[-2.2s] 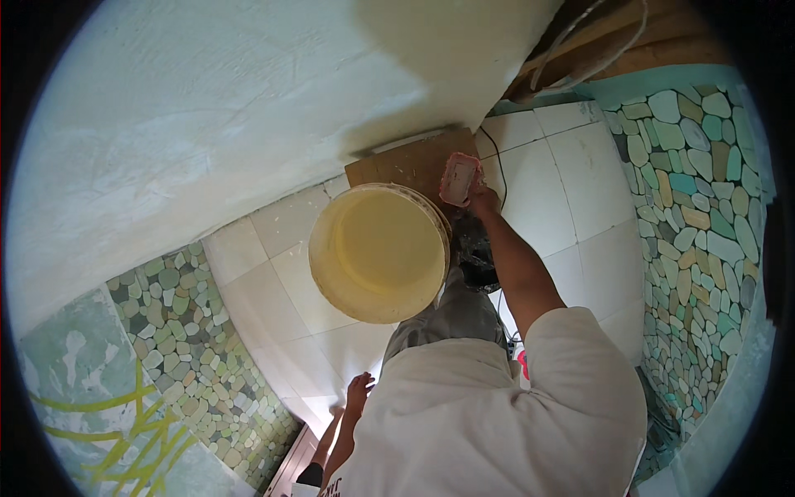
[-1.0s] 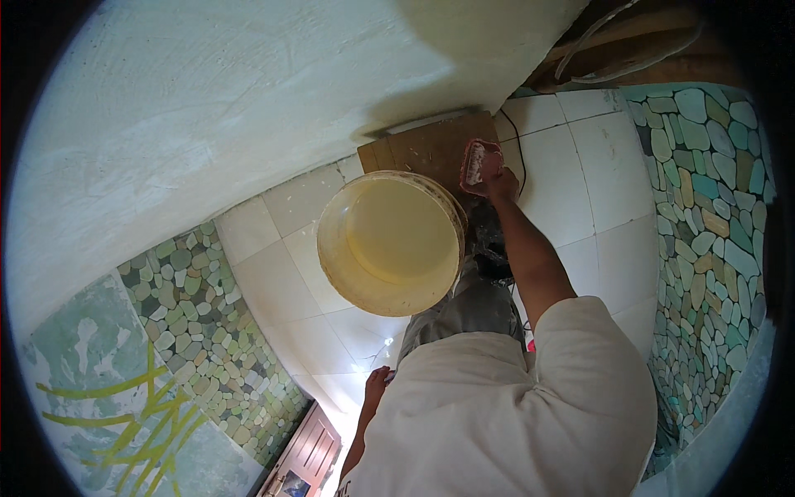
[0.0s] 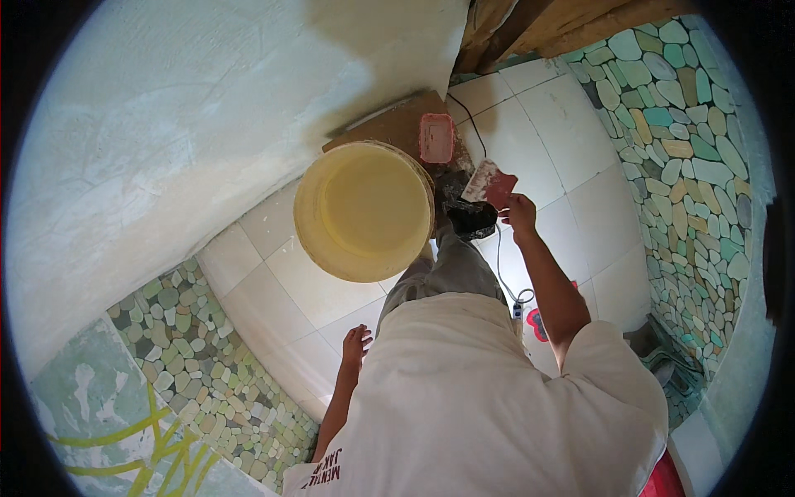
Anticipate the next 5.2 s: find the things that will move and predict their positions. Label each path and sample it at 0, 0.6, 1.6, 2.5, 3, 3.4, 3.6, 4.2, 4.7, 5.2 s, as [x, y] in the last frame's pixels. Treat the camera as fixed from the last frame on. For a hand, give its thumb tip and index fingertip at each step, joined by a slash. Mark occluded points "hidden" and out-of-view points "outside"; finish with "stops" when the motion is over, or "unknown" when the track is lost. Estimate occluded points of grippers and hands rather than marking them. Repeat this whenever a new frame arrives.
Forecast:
red plastic tub: [436, 138] [436, 138] [436, 138] [443, 145] [416, 99] [330, 188] [327, 233] [348, 302] [352, 313] [355, 305]
red putty scraper: [489, 185] [498, 165] [379, 138] [381, 128] [381, 128] [381, 128] [381, 128] [385, 141] [387, 141] [395, 139]
left hand: [362, 324]/[367, 326] [366, 336]/[371, 337] [427, 365]/[432, 366] [403, 362]/[407, 364] [300, 291]/[306, 288] [312, 269]/[318, 236] [314, 275]/[317, 255] [317, 321]/[330, 296] [305, 347]/[328, 305] [324, 324]/[338, 297]
right hand: [506, 196]/[503, 197] [512, 174]/[510, 178] [392, 138]/[398, 136] [456, 138]/[460, 136] [452, 98]/[448, 82] [348, 176]/[333, 151] [345, 190]/[330, 166] [402, 150]/[374, 133] [396, 140]/[381, 126] [409, 148]/[390, 124]

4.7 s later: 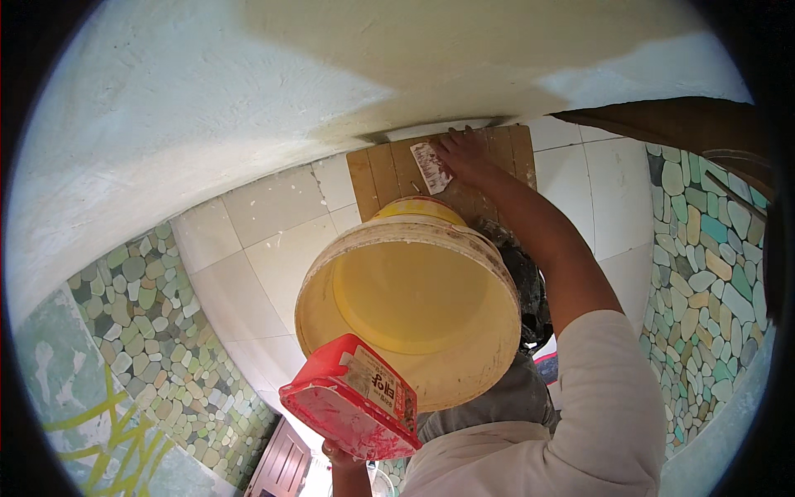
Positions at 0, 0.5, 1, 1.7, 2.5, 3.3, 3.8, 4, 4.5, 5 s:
red plastic tub: [353, 399] [361, 395] [364, 393] [367, 389] [404, 354] [343, 429] [314, 459] [305, 463] [311, 455] [373, 363]
red putty scraper: [436, 165] [450, 168] [492, 171] [505, 170] stops
left hand: [298, 450]/[328, 399] [327, 440]/[341, 390] [326, 442]/[341, 394] [336, 432]/[349, 386] [381, 386]/[367, 343] [344, 471]/[304, 410] outside/[280, 434] outside/[277, 437] outside/[278, 431] [334, 400]/[339, 354]
right hand: [447, 165]/[433, 140] [463, 183]/[448, 143] [502, 190]/[505, 152] [446, 183]/[443, 177] [490, 368]/[485, 359] [326, 451]/[319, 440] [310, 490]/[310, 480] [292, 492]/[292, 482] outside/[323, 496] [410, 448]/[396, 438]

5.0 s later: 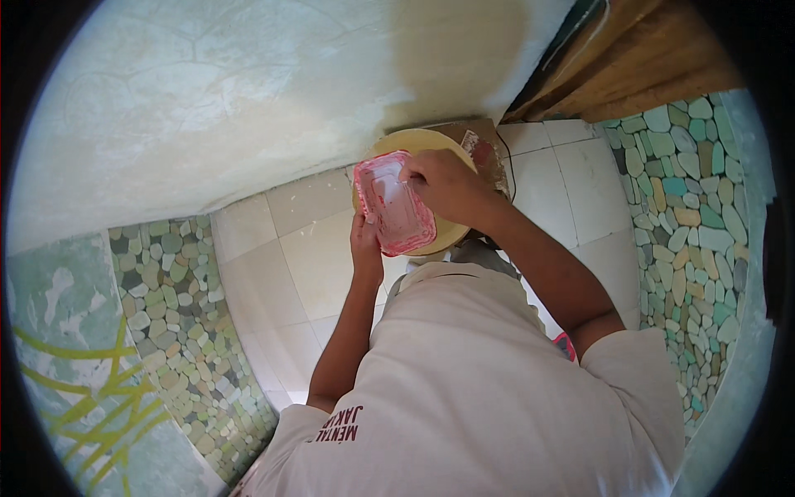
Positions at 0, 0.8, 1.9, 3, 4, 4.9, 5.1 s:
red plastic tub: [394, 203] [403, 197] [429, 200] [436, 216] [433, 207] [437, 205] [429, 204]
left hand: [369, 213]/[373, 200] [384, 206]/[386, 199] [414, 191]/[426, 206] [420, 195]/[423, 217] [421, 190]/[422, 208] [427, 191]/[422, 208] [417, 195]/[414, 210]
right hand: [414, 182]/[407, 177] [405, 199]/[404, 199] [424, 184]/[421, 186] [422, 203]/[422, 206] [417, 204]/[421, 201] [428, 210]/[430, 207] [422, 219]/[422, 213]

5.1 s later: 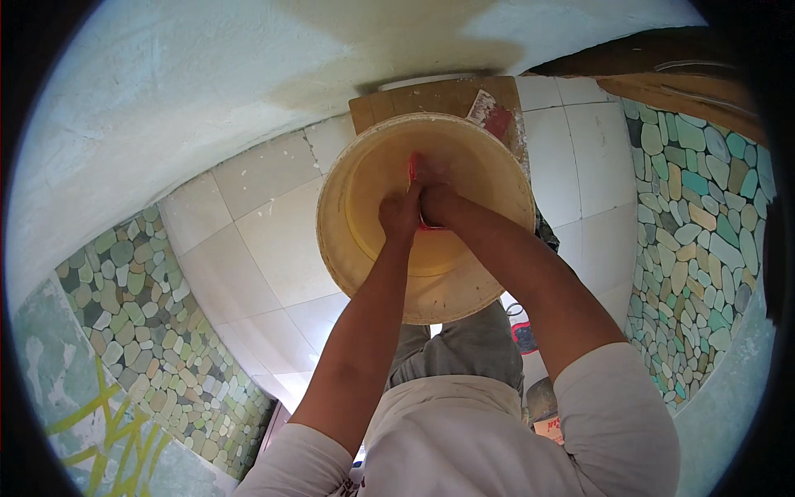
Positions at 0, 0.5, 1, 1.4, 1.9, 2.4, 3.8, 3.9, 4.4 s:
left hand: [415, 181]/[409, 199] [421, 179]/[416, 191] [414, 174]/[417, 185] [413, 179]/[415, 190] [409, 180]/[413, 192] [408, 178]/[414, 194] [402, 181]/[417, 191] [407, 179]/[425, 187] [409, 178]/[418, 191]
right hand: [421, 212]/[418, 201] [420, 169]/[419, 167] [418, 175]/[417, 173] [415, 183]/[417, 182] [413, 193]/[413, 185] [410, 194]/[410, 193] [403, 195]/[407, 194] [409, 200]/[411, 199] [411, 190]/[410, 190]

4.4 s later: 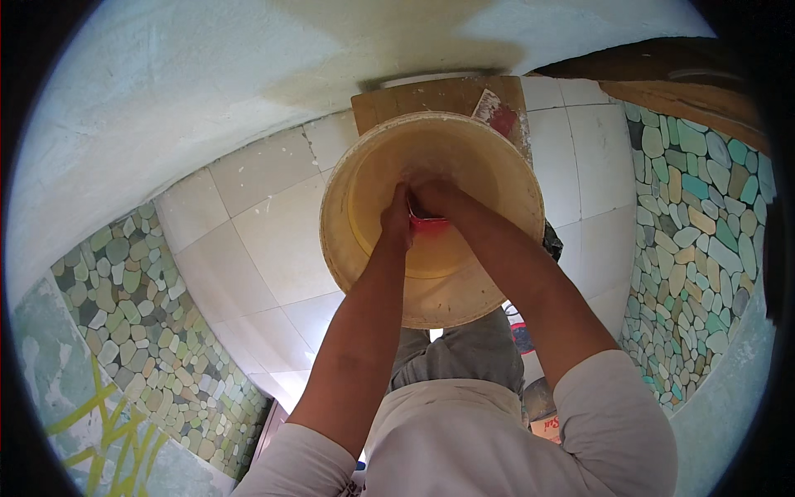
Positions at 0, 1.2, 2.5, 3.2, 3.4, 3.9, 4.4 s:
red plastic tub: [429, 203] [438, 206] [441, 197] [435, 198] [438, 198] [435, 180] [431, 181]
left hand: [404, 179]/[413, 192] [418, 184]/[410, 196] [427, 177]/[415, 192] [422, 182]/[410, 199] stops
right hand: [406, 192]/[405, 191] [446, 203]/[446, 201] [450, 194]/[455, 194] [432, 202]/[439, 206] [435, 210]/[442, 213] [452, 212]/[450, 212] [436, 212]/[437, 215]

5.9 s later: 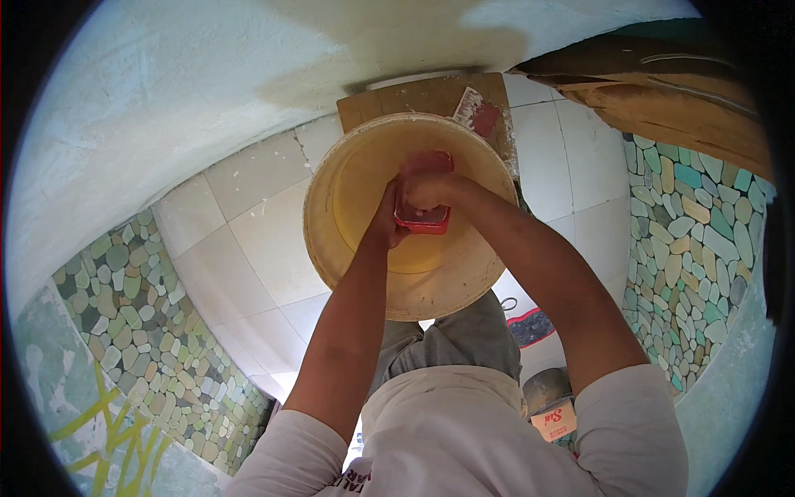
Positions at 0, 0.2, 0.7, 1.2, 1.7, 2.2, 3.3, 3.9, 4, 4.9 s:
left hand: [397, 177]/[417, 184] [397, 178]/[421, 186] [393, 177]/[418, 187] [411, 174]/[427, 177] [405, 179]/[417, 181] [414, 178]/[425, 182] [405, 171]/[413, 182] [406, 171]/[407, 182] [415, 169]/[415, 180] [421, 172]/[407, 177]
right hand: [418, 206]/[416, 202] [412, 190]/[411, 186] [407, 204]/[408, 198] [415, 206]/[413, 212] [413, 220]/[412, 225] [417, 178]/[418, 175] [415, 172]/[413, 171] [412, 192]/[416, 189] [419, 174]/[422, 171] [423, 194]/[425, 189]

